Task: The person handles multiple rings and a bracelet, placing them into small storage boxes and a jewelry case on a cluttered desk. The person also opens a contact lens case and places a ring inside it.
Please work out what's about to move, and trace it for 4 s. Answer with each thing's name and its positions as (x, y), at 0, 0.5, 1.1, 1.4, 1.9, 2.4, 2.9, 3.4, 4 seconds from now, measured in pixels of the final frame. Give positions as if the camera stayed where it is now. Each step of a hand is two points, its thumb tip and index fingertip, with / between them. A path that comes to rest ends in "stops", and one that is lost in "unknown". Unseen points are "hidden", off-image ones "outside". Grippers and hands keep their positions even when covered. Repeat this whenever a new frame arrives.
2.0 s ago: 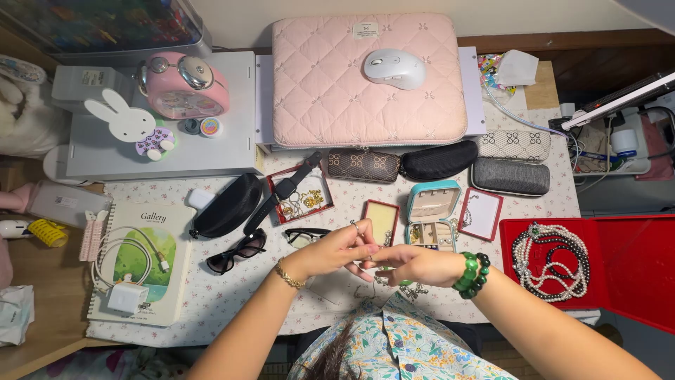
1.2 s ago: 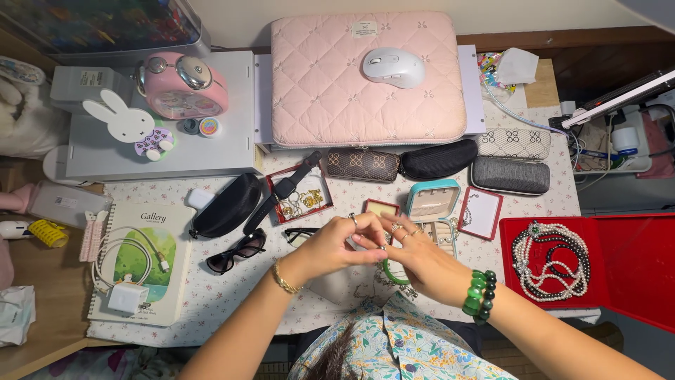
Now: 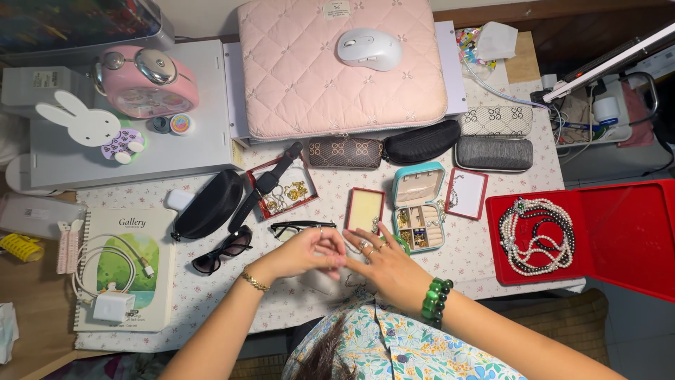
small thin ring: (344, 260) (391, 231) (433, 222) (429, 225) (427, 220) hidden hidden hidden hidden
left hand: (340, 261)/(340, 257) (394, 236)/(384, 229) (420, 243)/(423, 228) (420, 248)/(425, 228) (422, 231)/(425, 215) (422, 248)/(421, 213) (415, 261)/(420, 239) (405, 265)/(406, 252) (398, 276)/(410, 254)
right hand: (374, 284)/(339, 258) (396, 242)/(391, 223) (438, 229)/(439, 218) (434, 230)/(433, 219) (441, 235)/(431, 219) (419, 249)/(414, 238) (412, 269)/(405, 267) (421, 279)/(400, 276) (436, 294)/(386, 292)

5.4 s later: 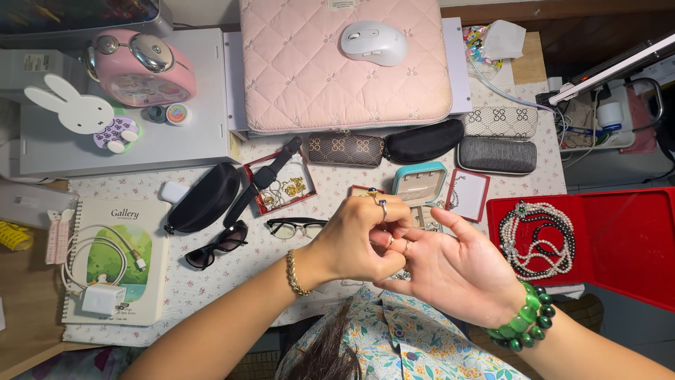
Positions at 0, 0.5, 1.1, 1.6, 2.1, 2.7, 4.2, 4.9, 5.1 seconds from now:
gold ring with round black stone: hidden hidden hidden hidden (319, 176) (352, 185) (372, 211) (388, 248) (407, 236)
silver ring with blue stone: (383, 204) (391, 202) (387, 207) (382, 231) (373, 216) (362, 198) (382, 229) (387, 260) (388, 269)
gold ring with red stone: hidden hidden hidden hidden hidden hidden (351, 202) (368, 226) (364, 229)
left hand: (399, 246)/(396, 234) (400, 262)/(393, 246) (400, 263)/(389, 249) (397, 255)/(397, 244) (382, 236)/(376, 200) (405, 257)/(404, 224) (376, 229)/(371, 223) (380, 260)/(381, 257) (379, 272)/(377, 266)
right hand: (433, 208)/(378, 226) (429, 208)/(372, 222) (433, 215)/(371, 232) (433, 214)/(373, 232) (442, 213)/(378, 212) (403, 267)/(391, 253) (402, 219)/(401, 208) (395, 258)/(391, 242) (409, 250)/(403, 231)

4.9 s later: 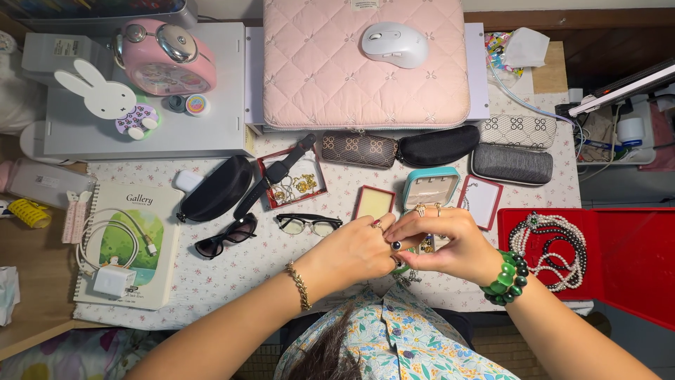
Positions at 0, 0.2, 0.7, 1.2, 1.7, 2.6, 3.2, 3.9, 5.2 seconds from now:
gold ring with round black stone: (397, 246) (415, 236) (417, 227) (444, 239) (449, 248) (441, 234) (448, 230) (457, 224) (457, 224)
silver ring with blue stone: (393, 258) (394, 267) hidden hidden hidden hidden hidden (444, 252) (528, 209)
gold ring with red stone: (377, 224) (372, 227) hidden hidden hidden hidden hidden (424, 225) (474, 158)
left hand: (386, 258)/(388, 256) (385, 270)/(383, 264) (406, 228)/(416, 218) (435, 237)/(438, 233) (423, 247)/(432, 236) (423, 249)/(434, 246) (419, 256)/(434, 249) (440, 255)/(454, 247) (490, 212)/(544, 211)
right hand: (403, 257)/(399, 241) (416, 250)/(411, 231) (417, 238)/(418, 219) (446, 246)/(450, 231) (452, 255)/(453, 243) (446, 244)/(446, 235) (442, 249)/(446, 234) (443, 265)/(442, 248) (508, 220)/(519, 198)

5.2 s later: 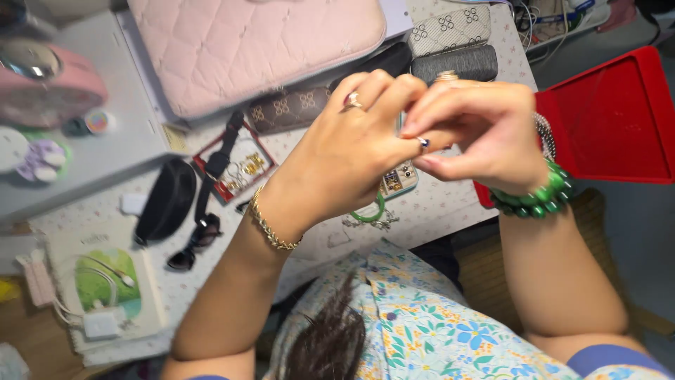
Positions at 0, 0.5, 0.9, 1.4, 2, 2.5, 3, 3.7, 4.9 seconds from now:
silver ring with blue stone: (423, 142) (359, 149) (339, 180) (350, 183) (424, 145) (403, 169) (409, 169) (402, 173) (401, 174)
gold ring with red stone: (352, 101) hidden hidden hidden hidden hidden hidden hidden (373, 220)
left hand: (391, 156)/(441, 138) (357, 177)/(404, 143) (336, 206)/(378, 171) (351, 223)/(375, 181) (362, 178)/(367, 176) (380, 189)/(385, 189) (380, 191)/(385, 191) (380, 192)/(383, 193) (370, 251)/(365, 249)
right hand: (408, 161)/(408, 134) (365, 169)/(355, 144) (345, 197)/(333, 176) (354, 201)/(345, 183) (424, 151)/(429, 141) (407, 174)/(406, 167) (418, 173)/(413, 166) (407, 183)/(403, 173) (379, 230)/(371, 220)

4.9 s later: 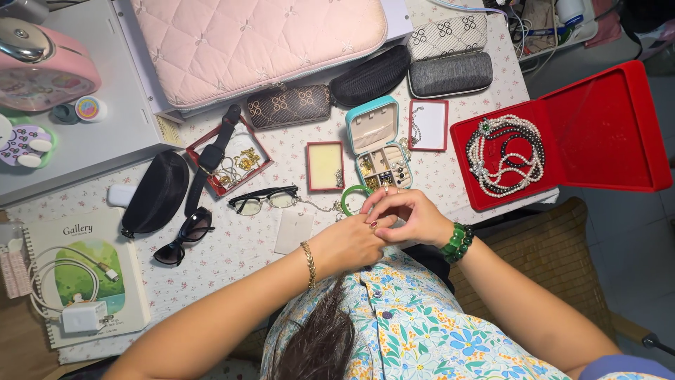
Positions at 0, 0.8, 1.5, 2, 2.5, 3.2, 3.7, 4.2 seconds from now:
gold ring with red stone: (373, 225) (375, 213) (395, 189) (396, 159) (392, 162) (391, 164) (387, 166) (381, 170)
left hand: (368, 256)/(363, 254) (356, 248)/(354, 244) (343, 255)/(381, 263) (356, 234)/(374, 232) (350, 234)/(373, 232) (343, 209)/(369, 211) (370, 226)/(372, 191) (367, 240)/(373, 215)
right hand: (379, 235)/(372, 225) (382, 222)/(373, 208) (404, 191)/(398, 177) (398, 165)/(401, 155) (393, 166)/(397, 155) (399, 170)/(394, 153) (375, 227)/(363, 213) (371, 244)/(371, 242)

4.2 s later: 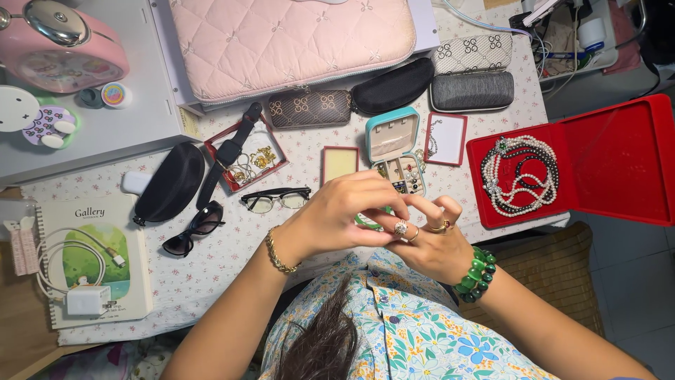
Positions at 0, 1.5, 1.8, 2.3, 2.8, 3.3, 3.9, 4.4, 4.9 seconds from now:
left hand: (389, 239)/(398, 214) (400, 236)/(408, 211) (389, 234)/(389, 218) (376, 255)/(366, 236) (381, 235)/(377, 222) (385, 229)/(387, 211) (382, 235)/(394, 219) (377, 232)/(385, 214) (374, 237)/(370, 223)
right hand: (388, 244)/(388, 242) (389, 252)/(358, 249) (387, 262)/(362, 255) (390, 292)/(373, 286) (403, 288)/(405, 308) (459, 173)/(398, 227) (467, 228)/(396, 297) (443, 246)/(380, 294) (433, 253)/(380, 294)

